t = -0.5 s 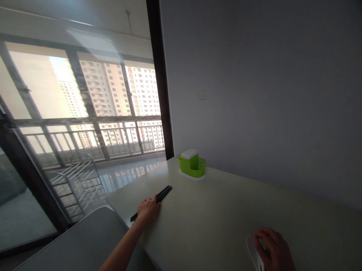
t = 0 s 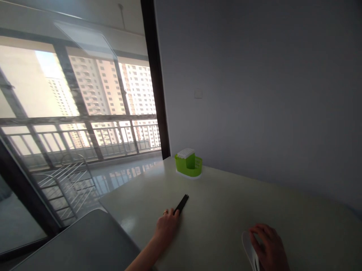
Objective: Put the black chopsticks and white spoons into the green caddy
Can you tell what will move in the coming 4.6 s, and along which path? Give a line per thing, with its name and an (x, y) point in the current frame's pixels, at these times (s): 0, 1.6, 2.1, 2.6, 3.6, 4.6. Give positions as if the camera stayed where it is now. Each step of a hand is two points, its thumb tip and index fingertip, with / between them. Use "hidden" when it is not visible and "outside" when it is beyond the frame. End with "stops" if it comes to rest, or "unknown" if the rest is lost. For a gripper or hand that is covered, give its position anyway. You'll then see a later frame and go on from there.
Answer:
green utensil caddy: (189, 164) (202, 173) (222, 184) (253, 202) (257, 204) (257, 204)
pair of black chopsticks: (178, 209) (232, 239) hidden hidden (226, 254) (199, 242)
pair of black chopsticks: (179, 209) (235, 262) stops
pair of black chopsticks: (180, 210) (236, 262) stops
left hand: (173, 218)/(177, 213) (216, 185)/(214, 182) unknown
right hand: (251, 236)/(251, 232) (252, 234)/(250, 233) (254, 242)/(249, 244) (238, 256)/(232, 248) (237, 261)/(233, 255) (238, 258)/(235, 256)

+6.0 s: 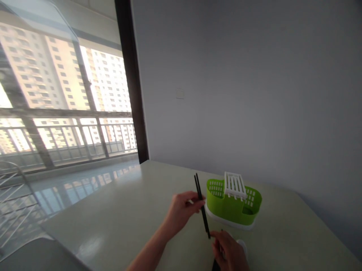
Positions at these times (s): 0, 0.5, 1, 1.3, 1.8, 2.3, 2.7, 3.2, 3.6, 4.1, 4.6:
pair of black chopsticks: (203, 206) (220, 180) (221, 183) stops
pair of black chopsticks: (215, 266) (215, 266) (215, 266) (215, 266) (215, 266) (211, 260) (188, 245) (189, 233) (206, 229) (203, 226) (216, 171)
left hand: (203, 203)/(205, 201) (222, 175)/(221, 175) (220, 182)/(219, 180) (221, 184)/(220, 183) (208, 210)/(209, 205) (208, 270)/(205, 260) (186, 246)/(189, 244) (190, 232)/(194, 229) (204, 229)/(207, 223) (203, 227)/(205, 229) (217, 170)/(216, 170)
right hand: (215, 244)/(210, 237) (215, 245)/(210, 244) (215, 246)/(209, 245) (213, 244)/(208, 243) (218, 235)/(215, 230) (223, 230)/(219, 226) (218, 236)/(213, 233) (211, 244)/(208, 242) (201, 255)/(204, 254) (206, 253)/(204, 252) (213, 241)/(210, 243)

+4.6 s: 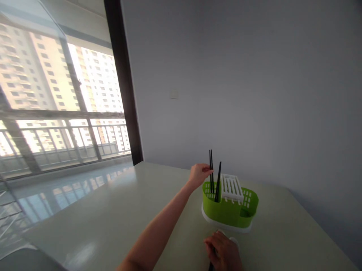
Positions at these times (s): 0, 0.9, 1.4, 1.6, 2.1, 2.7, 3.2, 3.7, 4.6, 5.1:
pair of black chopsticks: (212, 172) (216, 184) stops
pair of black chopsticks: (211, 267) (211, 267) (213, 263) (197, 251) (191, 245) (204, 237) (196, 194) (212, 177) (214, 184) (214, 184)
white spoon: (223, 237) (223, 237) (223, 237) (223, 237) (223, 237) (223, 237) (223, 237) (223, 237) (223, 237) (226, 254)
left hand: (213, 171)/(212, 171) (211, 178)/(211, 174) outside/(207, 260) (196, 251)/(198, 245) (193, 235)/(196, 235) (204, 233)/(206, 232) (196, 193)/(196, 191) (212, 174)/(213, 174) (202, 180)/(202, 179) (216, 231)/(214, 230)
right hand: (209, 243)/(206, 246) (213, 237)/(210, 236) (220, 230)/(217, 229) (219, 232)/(215, 230) (203, 252)/(203, 250) (204, 254)/(203, 258) (207, 251)/(201, 247) (208, 244)/(206, 248) (222, 229)/(219, 227) (226, 223)/(223, 222)

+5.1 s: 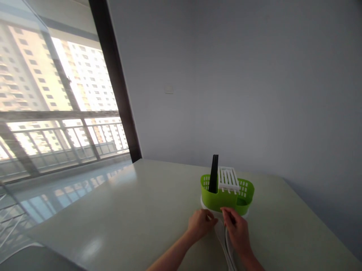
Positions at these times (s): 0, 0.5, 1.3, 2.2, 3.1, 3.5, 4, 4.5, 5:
white spoon: (223, 239) (212, 231) (207, 174) (206, 176) (205, 176) (205, 176) (205, 176) hidden hidden
white spoon: (229, 248) (229, 248) (229, 248) (229, 248) (219, 237) (204, 214) (206, 220) (204, 174) (206, 178)
left hand: (215, 221)/(213, 220) (201, 203)/(200, 206) (203, 163)/(201, 165) (203, 175)/(203, 174) (211, 217)/(213, 220) (197, 201)/(197, 203) (198, 212)/(200, 212) (196, 167)/(196, 168) (201, 174)/(201, 176)
right hand: (224, 213)/(221, 212) (217, 215)/(215, 216) (216, 215)/(213, 214) (225, 211)/(222, 209) (226, 210)/(223, 208) (210, 226)/(207, 222) (205, 234)/(206, 238) (205, 238)/(203, 233) (206, 251)/(205, 246)

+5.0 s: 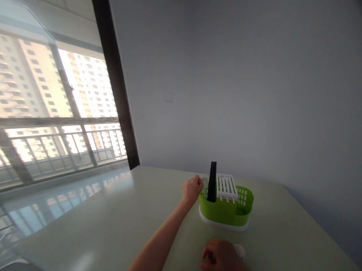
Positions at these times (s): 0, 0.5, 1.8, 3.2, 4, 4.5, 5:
green utensil caddy: (226, 204) (226, 204) (226, 204) (226, 204) (223, 202) (230, 200) (261, 195)
white spoon: (239, 251) (239, 251) (197, 210) (204, 184) stops
left hand: (200, 181)/(200, 183) (194, 191)/(193, 191) (183, 204)/(186, 212) (202, 183)/(200, 174) (193, 216)/(190, 224) stops
right hand: (206, 266)/(204, 260) outside (220, 224)/(217, 222) (215, 226)/(214, 234) (232, 219)/(237, 211) (239, 211)/(244, 213) (275, 205)/(279, 208)

